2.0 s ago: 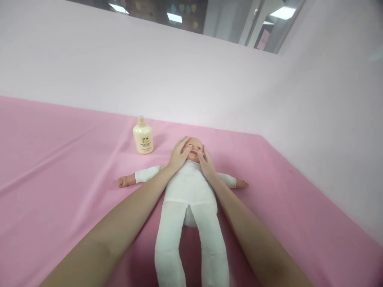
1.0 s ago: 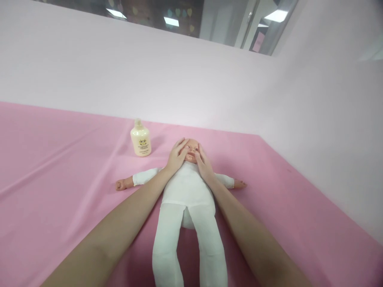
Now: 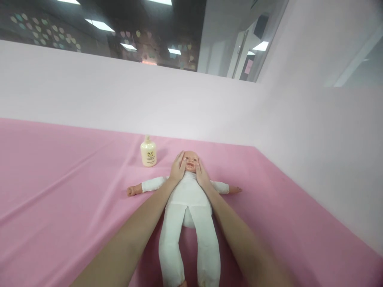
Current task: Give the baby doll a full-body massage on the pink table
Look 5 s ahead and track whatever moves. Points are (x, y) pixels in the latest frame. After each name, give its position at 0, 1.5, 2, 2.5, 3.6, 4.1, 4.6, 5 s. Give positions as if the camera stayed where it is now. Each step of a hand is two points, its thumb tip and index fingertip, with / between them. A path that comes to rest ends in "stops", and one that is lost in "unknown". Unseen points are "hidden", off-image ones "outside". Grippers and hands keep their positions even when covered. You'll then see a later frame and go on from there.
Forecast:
baby doll with white cloth body: (189, 196) (186, 192) (195, 191) (194, 190) (196, 197) (191, 202) (185, 204) (185, 206)
left hand: (184, 158)/(185, 151) (181, 163)/(180, 155) (188, 164)/(187, 154) (191, 169)/(195, 159) (165, 141)/(166, 136) (208, 211)/(213, 200) (196, 200)/(206, 190) (189, 190)/(194, 178)
right hand: (197, 162)/(199, 158) (199, 163)/(198, 160) (204, 166)/(202, 166) (199, 169)/(204, 157) (207, 175)/(208, 168) (200, 180)/(199, 169) unknown

